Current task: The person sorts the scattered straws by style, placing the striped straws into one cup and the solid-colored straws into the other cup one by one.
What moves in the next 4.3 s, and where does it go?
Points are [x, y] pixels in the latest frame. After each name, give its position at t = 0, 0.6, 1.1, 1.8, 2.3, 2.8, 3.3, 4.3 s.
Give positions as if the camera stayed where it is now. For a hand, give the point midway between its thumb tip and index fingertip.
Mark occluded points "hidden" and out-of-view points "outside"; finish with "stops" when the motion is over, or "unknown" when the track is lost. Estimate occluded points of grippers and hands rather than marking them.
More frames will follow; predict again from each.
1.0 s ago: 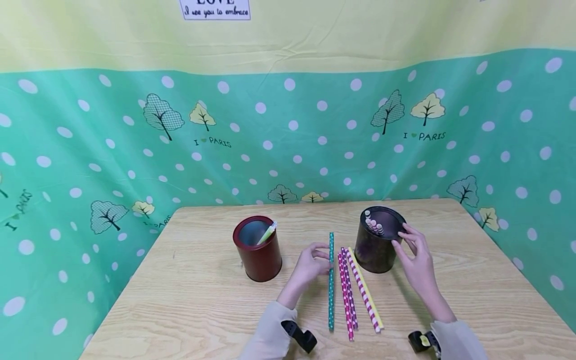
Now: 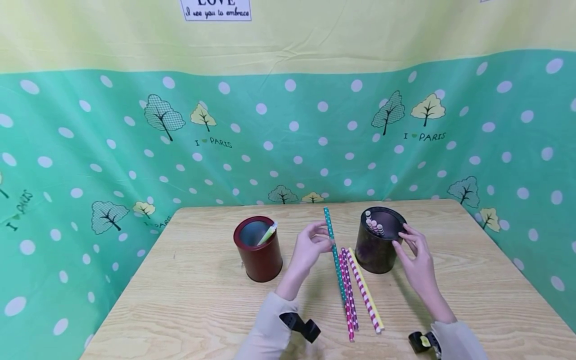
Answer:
teal polka-dot straw: [335, 255] [339, 240] [343, 225] [344, 202] [349, 192] [358, 195] [363, 199] hidden
left hand: [328, 233] [333, 222] [336, 211] [334, 191] [340, 183] [350, 186] [357, 192] [357, 199]

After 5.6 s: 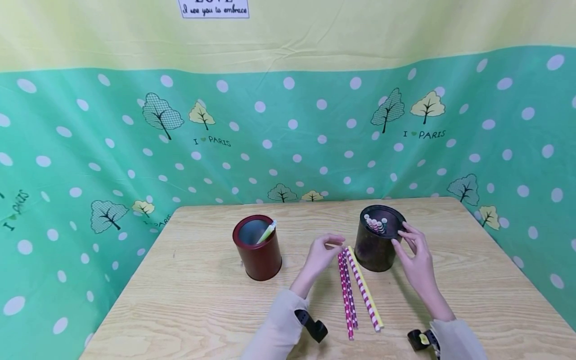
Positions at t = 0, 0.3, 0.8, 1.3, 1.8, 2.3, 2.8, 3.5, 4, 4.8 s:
pink polka-dot straw: [345, 295] [345, 295] [345, 295] [345, 295] [345, 295] [345, 295] [337, 294] [336, 292] [333, 290] [333, 284]
left hand: [342, 245] [339, 254] [339, 262] [340, 271] [341, 275] [343, 276] [341, 278] [340, 276] [338, 271] [332, 261]

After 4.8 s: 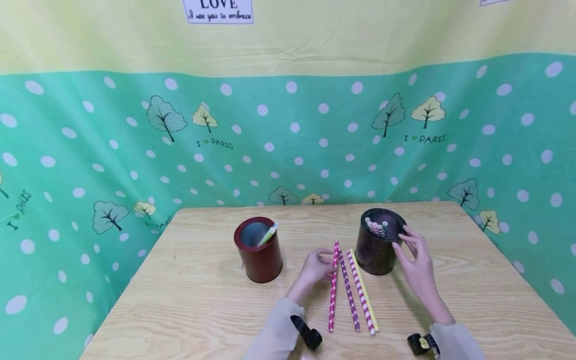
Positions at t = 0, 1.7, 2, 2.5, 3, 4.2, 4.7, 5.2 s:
pink polka-dot straw: [334, 286] [339, 250] [338, 239] [339, 215] [346, 200] [360, 204] hidden hidden
left hand: [333, 264] [331, 231] [327, 223] [326, 201] [332, 189] [350, 196] [349, 204] [343, 223]

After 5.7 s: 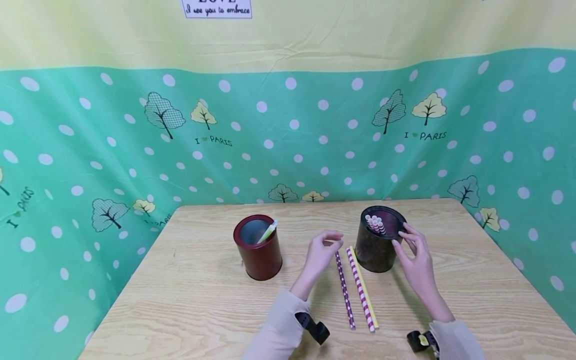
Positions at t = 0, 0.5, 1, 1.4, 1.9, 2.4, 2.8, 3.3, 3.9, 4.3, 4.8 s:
purple polka-dot straw: [344, 287] [344, 287] [344, 287] [344, 287] [344, 287] [344, 287] [341, 286] [341, 286] [341, 279] [341, 273] [341, 264]
left hand: [341, 240] [341, 259] [344, 271] [345, 275] [345, 277] [344, 278] [342, 277] [341, 275] [339, 267] [338, 261] [337, 253]

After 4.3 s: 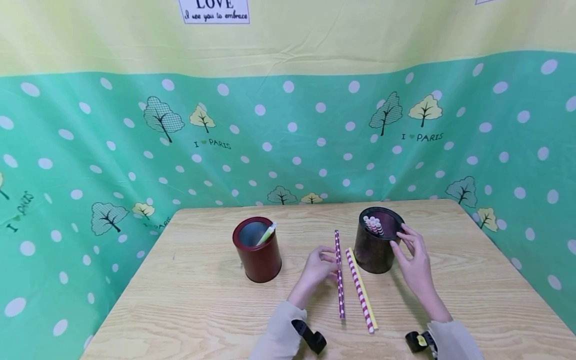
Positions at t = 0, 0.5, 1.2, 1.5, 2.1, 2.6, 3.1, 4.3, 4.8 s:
purple polka-dot straw: [339, 274] [340, 265] [338, 250] [336, 240] [337, 216] [337, 203] [342, 194] [367, 200] hidden
left hand: [336, 263] [336, 254] [333, 239] [332, 232] [334, 211] [335, 200] [342, 193] [365, 194] [365, 198]

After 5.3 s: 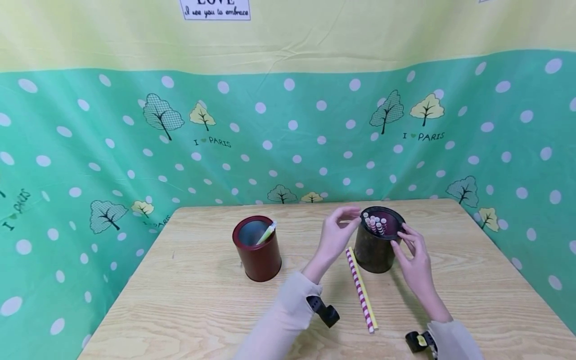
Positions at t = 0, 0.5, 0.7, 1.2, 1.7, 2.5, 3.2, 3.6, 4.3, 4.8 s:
magenta and white striped straw: [359, 289] [359, 289] [359, 289] [359, 289] [359, 289] [359, 289] [360, 289] [356, 289] [351, 287] [346, 285]
left hand: [358, 214] [355, 236] [354, 244] [352, 261] [352, 272] [355, 277] [355, 279] [355, 279] [351, 276] [347, 273]

